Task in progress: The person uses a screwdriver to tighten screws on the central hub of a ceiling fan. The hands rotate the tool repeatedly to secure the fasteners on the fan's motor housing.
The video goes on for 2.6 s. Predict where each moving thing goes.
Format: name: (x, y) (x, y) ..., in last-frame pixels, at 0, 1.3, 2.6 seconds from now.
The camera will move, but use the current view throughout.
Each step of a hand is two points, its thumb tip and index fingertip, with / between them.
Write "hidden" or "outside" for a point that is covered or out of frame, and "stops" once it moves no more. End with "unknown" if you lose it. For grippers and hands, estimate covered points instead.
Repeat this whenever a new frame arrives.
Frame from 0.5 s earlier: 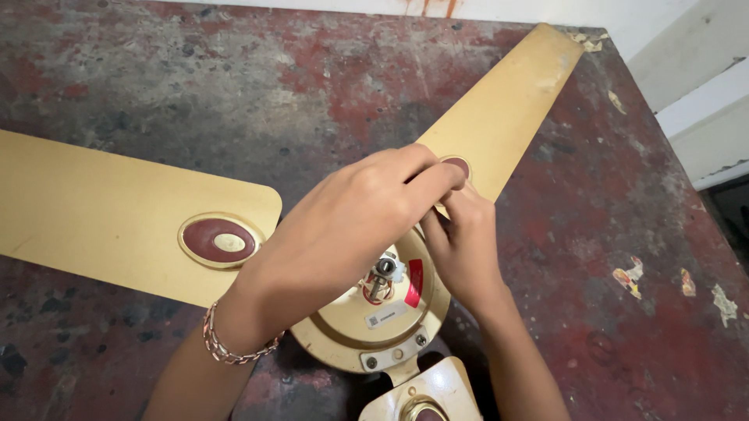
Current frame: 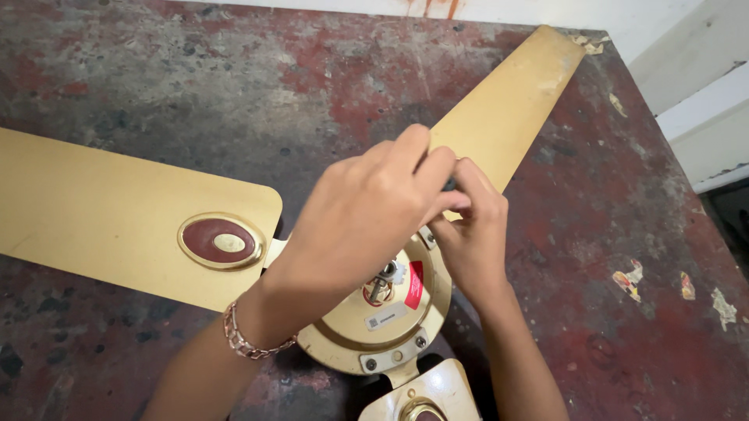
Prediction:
left hand: (461, 201)/(433, 172) (434, 232)/(456, 192) (426, 212)/(444, 194)
right hand: (429, 201)/(438, 168) (426, 210)/(431, 184) (420, 201)/(432, 177)

